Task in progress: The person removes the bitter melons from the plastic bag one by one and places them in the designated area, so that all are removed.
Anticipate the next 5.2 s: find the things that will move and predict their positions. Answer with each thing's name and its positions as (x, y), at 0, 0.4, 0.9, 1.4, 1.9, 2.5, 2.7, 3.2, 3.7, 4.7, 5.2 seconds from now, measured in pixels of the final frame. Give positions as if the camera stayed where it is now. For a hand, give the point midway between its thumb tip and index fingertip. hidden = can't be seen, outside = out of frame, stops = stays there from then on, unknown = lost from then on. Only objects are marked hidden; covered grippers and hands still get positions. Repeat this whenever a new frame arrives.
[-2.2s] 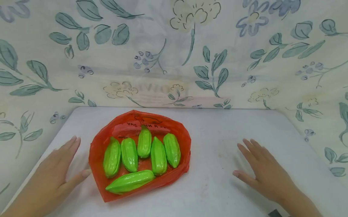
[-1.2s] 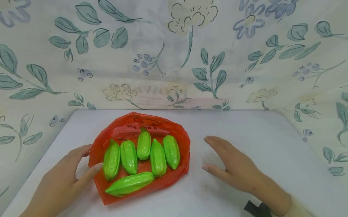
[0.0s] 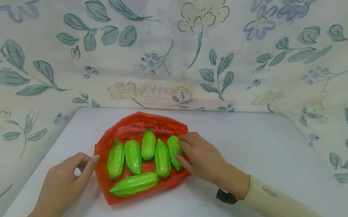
green bitter melon: (174, 151) (174, 151) (173, 148) (171, 147) (171, 146) (172, 147) (174, 147) (183, 144) (199, 140) (214, 144) (217, 144)
right hand: (168, 151) (166, 153) (166, 155) (168, 154) (169, 152) (171, 152) (172, 153) (180, 152) (196, 146) (210, 148) (212, 149)

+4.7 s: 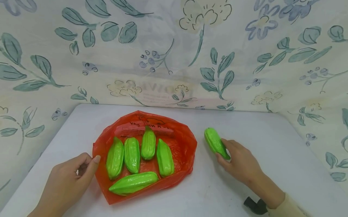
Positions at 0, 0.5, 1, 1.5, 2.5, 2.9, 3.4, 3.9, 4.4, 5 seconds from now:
right hand: (209, 147) (211, 147) (210, 148) (209, 149) (211, 143) (210, 143) (202, 143) (186, 143) (164, 154) (156, 159)

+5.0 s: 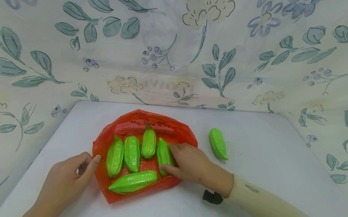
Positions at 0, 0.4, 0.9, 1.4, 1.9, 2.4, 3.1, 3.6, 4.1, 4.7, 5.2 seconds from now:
green bitter melon: (164, 156) (164, 155) (165, 153) (167, 153) (169, 153) (171, 151) (183, 143) (185, 139) (193, 132) (208, 131) (219, 131)
right hand: (156, 158) (157, 161) (161, 162) (163, 160) (164, 159) (166, 154) (177, 145) (179, 142) (187, 135) (200, 136) (212, 135)

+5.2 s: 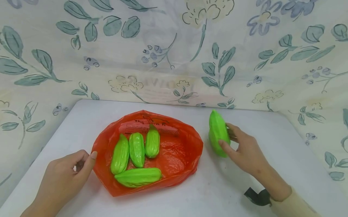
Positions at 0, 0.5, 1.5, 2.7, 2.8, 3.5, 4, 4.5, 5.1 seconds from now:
green bitter melon: (219, 130) (227, 130) (231, 134) (229, 137) (229, 137) (229, 137) (228, 136) stops
right hand: (212, 133) (220, 132) (223, 134) stops

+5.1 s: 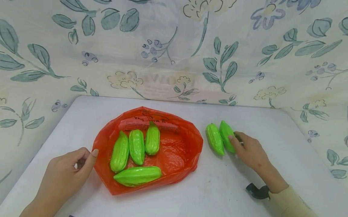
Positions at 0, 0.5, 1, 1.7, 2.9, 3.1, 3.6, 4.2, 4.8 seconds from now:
right hand: (223, 133) (223, 133) (223, 132) (198, 141) (151, 156) (146, 162) (143, 171) (147, 172) (150, 175)

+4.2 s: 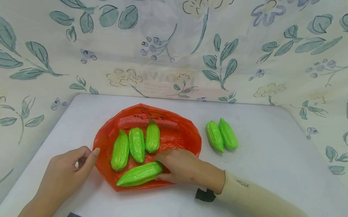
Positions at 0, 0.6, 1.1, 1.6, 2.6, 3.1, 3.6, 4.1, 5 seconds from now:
long green bitter melon: (140, 174) (143, 174) (154, 160) (171, 152) (221, 129) (238, 121) (246, 122) (248, 123) (243, 127)
right hand: (147, 170) (150, 173) (160, 161) (176, 152) (217, 139) (232, 134) (239, 134) (242, 134) (238, 134)

